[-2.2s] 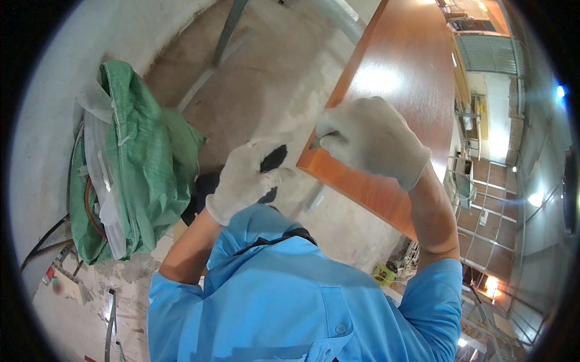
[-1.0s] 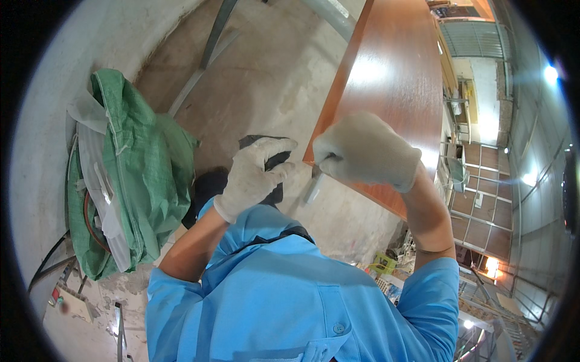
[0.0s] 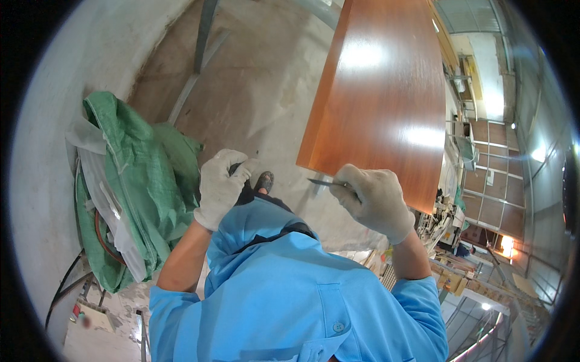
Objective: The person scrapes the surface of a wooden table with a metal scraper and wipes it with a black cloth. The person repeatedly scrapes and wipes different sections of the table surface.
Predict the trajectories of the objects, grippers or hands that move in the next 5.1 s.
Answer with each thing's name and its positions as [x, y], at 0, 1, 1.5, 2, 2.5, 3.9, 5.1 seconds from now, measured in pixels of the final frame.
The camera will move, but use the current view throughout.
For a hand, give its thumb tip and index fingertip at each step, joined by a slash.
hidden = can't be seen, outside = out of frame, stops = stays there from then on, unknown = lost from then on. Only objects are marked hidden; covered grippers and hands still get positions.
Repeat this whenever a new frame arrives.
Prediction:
metal scraper blade: [326, 183] [315, 168] [341, 143] [358, 158] [343, 155] [331, 140] [414, 232]
black cloth: [237, 172] [240, 173] [279, 161] [274, 169] [285, 169] [286, 139] [412, 183]
left hand: [252, 163]/[245, 166] [252, 163]/[248, 158] [305, 175]/[295, 153] [284, 149]/[280, 141] [301, 195]/[296, 152] [287, 116]/[288, 101] [396, 205]/[407, 207]
right hand: [335, 184]/[346, 186] [327, 172]/[336, 176] [349, 153]/[355, 151] [361, 170]/[361, 165] [350, 166]/[348, 158] [341, 151]/[343, 143] [411, 235]/[411, 233]

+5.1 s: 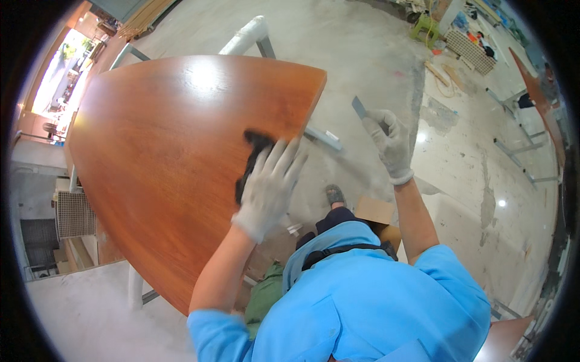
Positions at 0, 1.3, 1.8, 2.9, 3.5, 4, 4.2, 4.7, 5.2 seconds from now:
metal scraper blade: [362, 111] [350, 101] [315, 67] hidden [334, 105] [301, 168] [300, 164] [297, 169] [314, 128]
black cloth: [254, 163] [267, 165] [259, 88] [223, 102] [217, 118] [215, 126] stops
left hand: [292, 184]/[300, 158] [292, 196]/[293, 184] [267, 98]/[266, 89] [227, 99]/[220, 98] [223, 125]/[196, 120] [229, 142]/[206, 137] stops
right hand: [365, 121]/[365, 116] [354, 106]/[355, 105] [320, 70]/[317, 67] [347, 108]/[338, 105] [341, 117]/[336, 122] [306, 163]/[299, 171] [306, 155]/[292, 162] [301, 161]/[291, 164] [315, 123]/[306, 133]

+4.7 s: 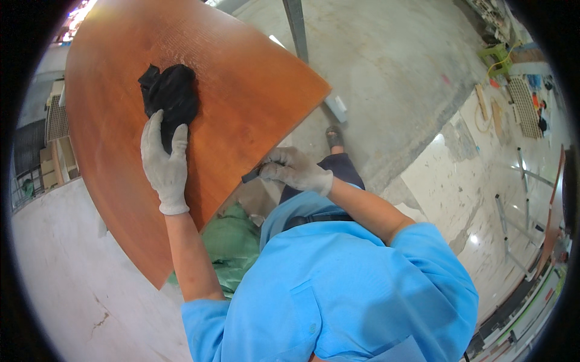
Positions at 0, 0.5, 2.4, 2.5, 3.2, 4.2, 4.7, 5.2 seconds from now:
metal scraper blade: [253, 174] [291, 132] [315, 76] [314, 71] [283, 93] [282, 89] [262, 70] [292, 103]
black cloth: [170, 100] [170, 99] [169, 90] stops
left hand: [182, 126]/[161, 113] [181, 126]/[159, 114] [192, 91]/[173, 75] [192, 91]/[173, 75] [191, 90]/[170, 78] stops
right hand: [259, 169]/[250, 162] [292, 130]/[281, 132] [327, 67]/[312, 72] [322, 66]/[309, 71] [292, 88]/[289, 91] [293, 88]/[288, 90] [277, 69]/[274, 72] [303, 104]/[302, 103]

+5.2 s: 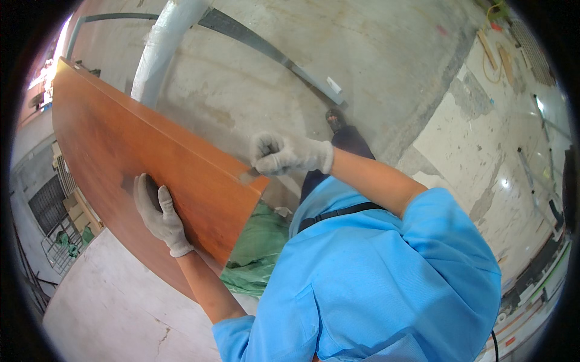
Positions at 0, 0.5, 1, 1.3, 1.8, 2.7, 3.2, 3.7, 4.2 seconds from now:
metal scraper blade: [250, 175] [182, 114] [148, 110] [168, 123] [202, 144] [295, 117] [307, 122] [260, 183] [257, 168]
black cloth: [146, 191] [147, 190] [146, 190] [146, 190] [146, 190] [151, 186] [213, 162] [174, 159] [176, 160]
right hand: [260, 173]/[260, 169] [187, 111]/[186, 112] [152, 105]/[153, 110] [174, 116]/[174, 118] [208, 139]/[206, 139] [297, 122]/[290, 130] [317, 130]/[301, 138] [266, 188]/[263, 180] [263, 163]/[259, 156]

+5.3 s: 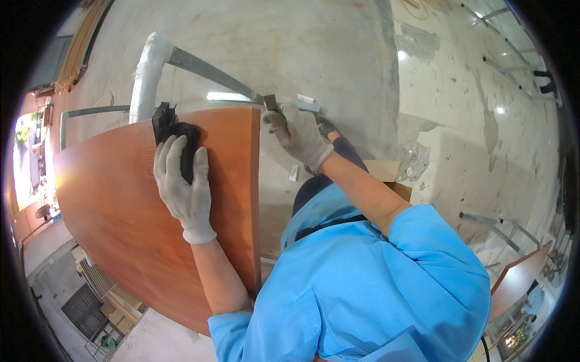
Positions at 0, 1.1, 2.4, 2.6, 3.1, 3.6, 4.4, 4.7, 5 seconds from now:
metal scraper blade: [273, 106] [274, 106] [260, 123] [271, 190] [322, 106] [294, 75] [259, 33] [254, 66] [262, 124]
black cloth: [179, 141] [178, 140] [177, 139] [171, 138] [188, 184] [194, 191] [165, 155] stops
left hand: [201, 149]/[183, 138] [202, 146]/[183, 134] [200, 148]/[180, 137] [200, 148]/[180, 131] [203, 221]/[190, 205] [252, 215]/[219, 193] [264, 133]/[245, 127] [239, 134]/[228, 127] [222, 143]/[215, 136]
right hand: [269, 119]/[271, 103] [272, 114]/[271, 105] [267, 143]/[266, 138] [280, 171]/[266, 165] [311, 104]/[312, 98] [293, 81]/[293, 79] [262, 35]/[261, 37] [259, 71]/[259, 76] [270, 125]/[272, 127]

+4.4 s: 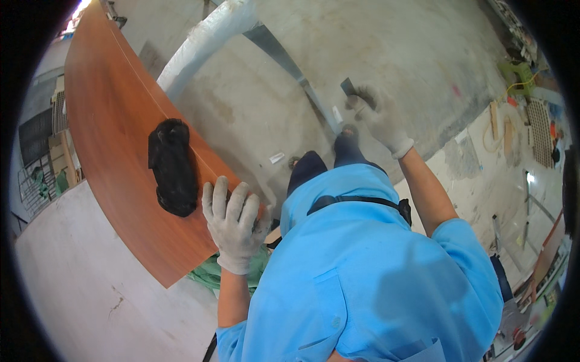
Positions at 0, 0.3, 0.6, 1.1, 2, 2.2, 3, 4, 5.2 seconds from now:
metal scraper blade: [351, 91] [311, 131] [271, 194] [274, 189] [336, 142] [313, 144] [188, 200] [231, 104] [184, 253]
left hand: [266, 205]/[256, 196] [247, 204]/[243, 191] [230, 201]/[228, 187] [230, 200]/[233, 186] [255, 220]/[247, 204] [231, 249]/[218, 237] [243, 242]/[211, 239] [226, 244]/[207, 259] [237, 246]/[225, 246]
right hand: [351, 99]/[349, 95] [310, 144]/[307, 142] [276, 204]/[277, 199] [269, 200]/[276, 198] [333, 142]/[332, 139] [311, 148]/[312, 142] [196, 209]/[197, 201] [233, 115]/[238, 109] [186, 247]/[184, 248]

